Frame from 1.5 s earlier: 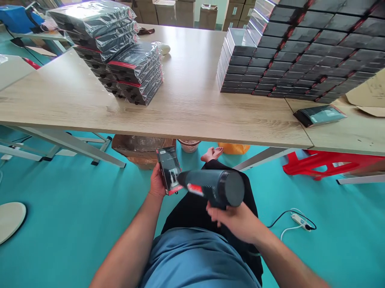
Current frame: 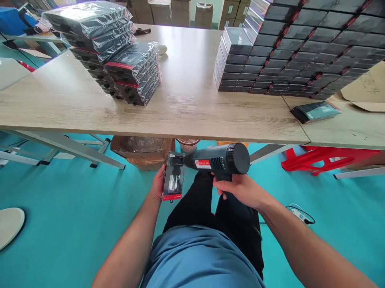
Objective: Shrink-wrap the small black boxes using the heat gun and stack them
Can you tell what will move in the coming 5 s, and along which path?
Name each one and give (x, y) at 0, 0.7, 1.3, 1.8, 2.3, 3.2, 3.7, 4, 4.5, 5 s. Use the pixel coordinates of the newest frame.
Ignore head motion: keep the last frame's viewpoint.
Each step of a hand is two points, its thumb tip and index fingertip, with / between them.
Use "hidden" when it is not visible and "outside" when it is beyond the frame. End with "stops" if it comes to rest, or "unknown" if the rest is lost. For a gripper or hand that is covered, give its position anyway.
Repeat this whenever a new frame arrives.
black heat gun: (220, 162) (222, 177) (230, 178) (237, 184) (228, 189) (231, 188) (238, 166) (228, 176) (220, 173) (243, 172)
small black box with red trim: (174, 176) (168, 171) (168, 171) (166, 171) (165, 170) (173, 177) (174, 175) (171, 170) (173, 171) (169, 169)
left hand: (165, 163)/(179, 164) (154, 166)/(162, 161) (158, 167)/(163, 162) (160, 172)/(162, 164) (161, 171)/(162, 166) (165, 173)/(169, 168) (169, 176)/(172, 170) (170, 174)/(173, 167) (173, 177)/(175, 168) (167, 175)/(169, 167)
right hand: (213, 188)/(214, 188) (208, 198)/(206, 195) (225, 195)/(218, 189) (234, 201)/(226, 196) (224, 206)/(221, 206) (228, 208)/(219, 201) (233, 183)/(225, 177) (225, 193)/(219, 188) (211, 195)/(211, 197) (240, 185)/(233, 182)

